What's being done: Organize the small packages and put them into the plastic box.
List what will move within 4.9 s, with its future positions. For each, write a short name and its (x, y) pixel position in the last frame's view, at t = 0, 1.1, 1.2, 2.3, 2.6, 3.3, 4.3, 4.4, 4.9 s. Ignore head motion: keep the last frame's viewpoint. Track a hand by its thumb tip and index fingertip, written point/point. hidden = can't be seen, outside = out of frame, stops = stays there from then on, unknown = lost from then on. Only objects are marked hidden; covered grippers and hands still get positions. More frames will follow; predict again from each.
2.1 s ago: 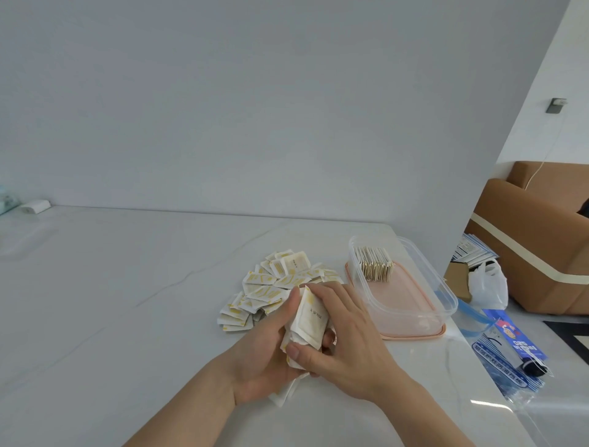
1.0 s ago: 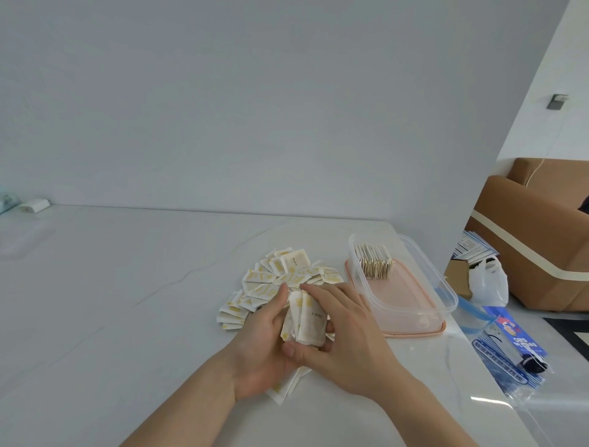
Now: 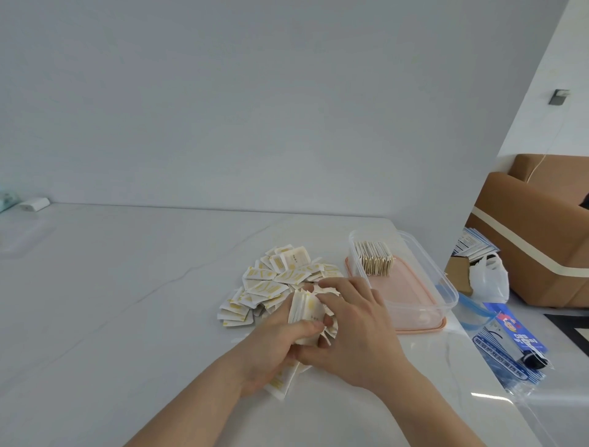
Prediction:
stack of white and yellow packets: (306, 315) (245, 289) (247, 295) (270, 314) (275, 317) (270, 310) (268, 314) (265, 313) (265, 309)
left hand: (326, 325)/(328, 286) (265, 259)/(271, 267) (265, 266)/(273, 273) (284, 283)/(293, 291) (285, 277)/(300, 296) (266, 264)/(299, 284) (275, 273)/(291, 288) (275, 286)/(283, 290) (274, 278)/(291, 289)
right hand: (292, 351)/(308, 306) (328, 343)/(339, 320) (331, 381)/(336, 313) (353, 320)/(357, 318) (352, 279)/(353, 273) (292, 313)/(284, 290) (307, 296)/(308, 295) (317, 289)/(316, 287) (305, 305)/(294, 284)

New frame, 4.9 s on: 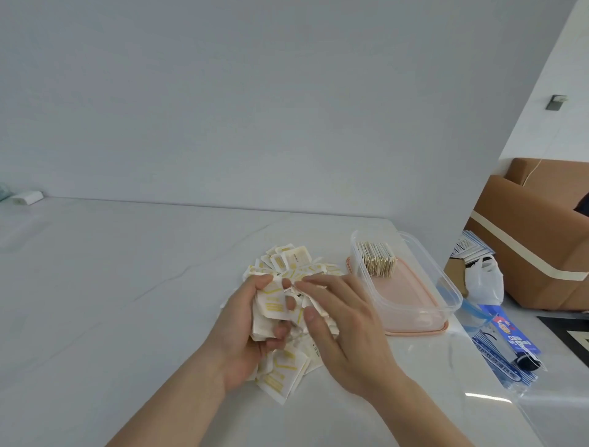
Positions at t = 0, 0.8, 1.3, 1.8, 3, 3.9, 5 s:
stack of white and yellow packets: (269, 310) (253, 302) (270, 310) (261, 304) (288, 322) (275, 313) (292, 322)
left hand: (279, 278)/(295, 289) (262, 265)/(273, 268) (273, 273)/(285, 284) (265, 279)/(269, 269) (295, 287)/(313, 298) (282, 285)/(291, 290) (294, 282)/(316, 297)
right hand: (310, 306)/(298, 284) (298, 317)/(299, 304) (322, 287)/(324, 300) (312, 310)/(319, 273) (344, 275)/(337, 281) (296, 312)/(299, 307) (280, 354)/(294, 294)

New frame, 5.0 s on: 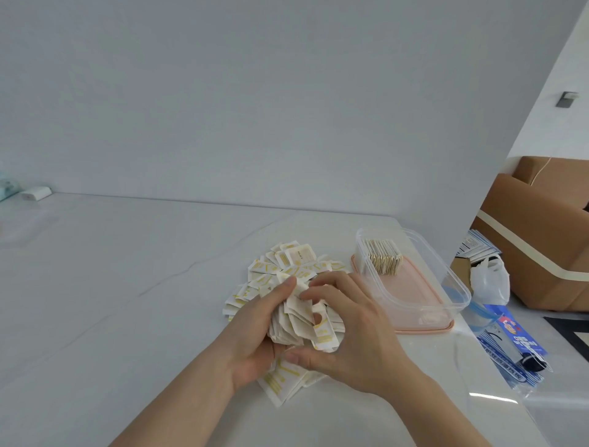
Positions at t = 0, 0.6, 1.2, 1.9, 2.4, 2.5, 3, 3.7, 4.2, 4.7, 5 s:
stack of white and yellow packets: (296, 318) (302, 322) (303, 325) (287, 312) (335, 283) (357, 269) (453, 236) (409, 245) (395, 243) (388, 247) (386, 245)
left hand: (299, 278)/(321, 294) (320, 302)/(334, 309) (328, 311)/(341, 305) (293, 275)/(299, 285) (311, 247)/(340, 262) (328, 236)/(349, 251) (410, 246)/(414, 251) (393, 251)/(382, 267) (377, 253)/(379, 249) (357, 247)/(355, 222) (355, 249)/(358, 223)
right hand: (285, 349)/(299, 290) (286, 368)/(300, 270) (280, 376)/(294, 270) (271, 342)/(280, 295) (323, 302)/(342, 301) (345, 286)/(378, 296) (449, 237)/(463, 259) (405, 253)/(423, 256) (398, 245)/(407, 253) (402, 259)/(404, 264) (400, 259)/(402, 258)

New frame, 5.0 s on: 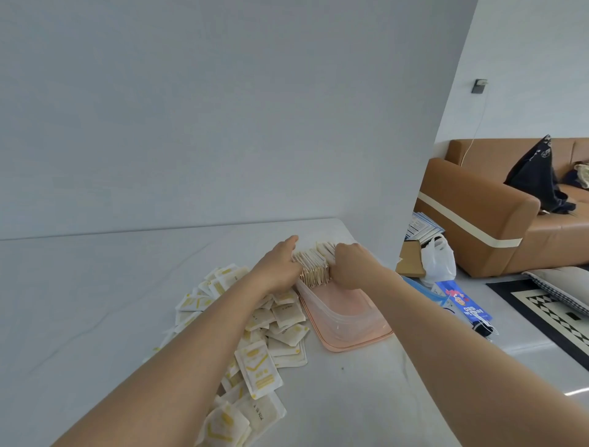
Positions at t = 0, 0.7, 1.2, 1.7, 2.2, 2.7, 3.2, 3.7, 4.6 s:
stack of white and yellow packets: (327, 255) (325, 263) (340, 262) stops
bunch of white and yellow packets: hidden hidden hidden (235, 349) (234, 329) (260, 299) (241, 310) (224, 325) (194, 323)
left hand: (295, 265)/(296, 235) (295, 264)/(299, 234) (210, 270)/(238, 286) (154, 301)/(166, 346) (171, 309)/(170, 351) (192, 312)/(216, 322) (226, 320)/(236, 329) (212, 316)/(231, 314) (190, 308)/(202, 301)
right hand: (343, 267)/(344, 267) (329, 253)/(327, 254) (268, 297)/(299, 327) (217, 375)/(231, 317) (241, 328)/(251, 338) (270, 295)/(265, 314) (257, 304)/(243, 320) (230, 323)/(227, 349) (247, 368)/(247, 337)

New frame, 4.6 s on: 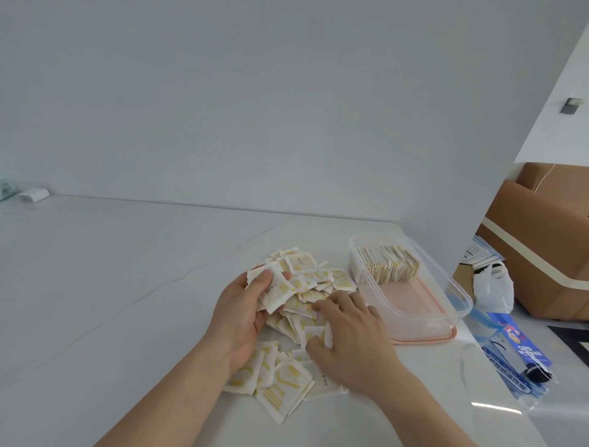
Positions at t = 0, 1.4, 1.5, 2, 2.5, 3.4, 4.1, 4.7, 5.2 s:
bunch of white and yellow packets: (271, 287) (258, 287) (260, 289) (287, 296) (306, 299) (309, 310) (321, 326) (287, 306) (246, 292)
left hand: (271, 273)/(279, 270) (267, 268)/(280, 268) (269, 268)/(280, 269) (291, 282)/(301, 274) (316, 306)/(316, 272) (332, 293)/(332, 283) (342, 311)/(348, 303) (284, 265)/(308, 280) (260, 285)/(259, 271)
right hand: (314, 334)/(311, 310) (337, 284)/(350, 313) (335, 281)/(349, 311) (315, 285)/(330, 315) (320, 286)/(324, 317) (363, 278)/(348, 292) (377, 282)/(351, 287) (319, 281)/(321, 295) (291, 338)/(301, 321)

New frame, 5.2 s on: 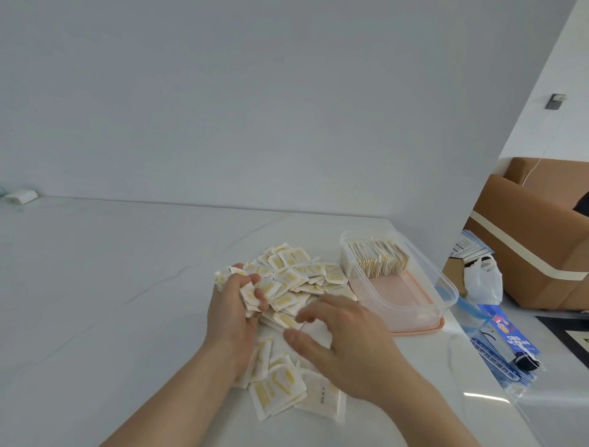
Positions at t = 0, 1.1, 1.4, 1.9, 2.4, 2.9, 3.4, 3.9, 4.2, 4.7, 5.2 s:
bunch of white and yellow packets: (239, 288) (273, 296) (287, 307) (296, 315) (302, 326) (301, 325) (294, 323) (295, 324) (292, 326) (293, 329) (253, 293)
left hand: (253, 281)/(252, 268) (283, 289)/(288, 272) (302, 299)/(312, 287) (308, 300)/(314, 286) (314, 301)/(333, 315) (313, 296)/(333, 311) (308, 301)/(321, 302) (311, 317)/(324, 304) (315, 317)/(330, 305) (318, 330)/(335, 312) (274, 283)/(274, 271)
right hand: (283, 330)/(293, 315) (316, 310)/(326, 307) (298, 323)/(316, 307) (314, 308)/(312, 297) (318, 288)/(320, 285) (323, 292)/(325, 300) (287, 362)/(304, 269) (286, 348)/(287, 275) (283, 345)/(282, 274) (294, 357)/(277, 283) (331, 414)/(361, 366)

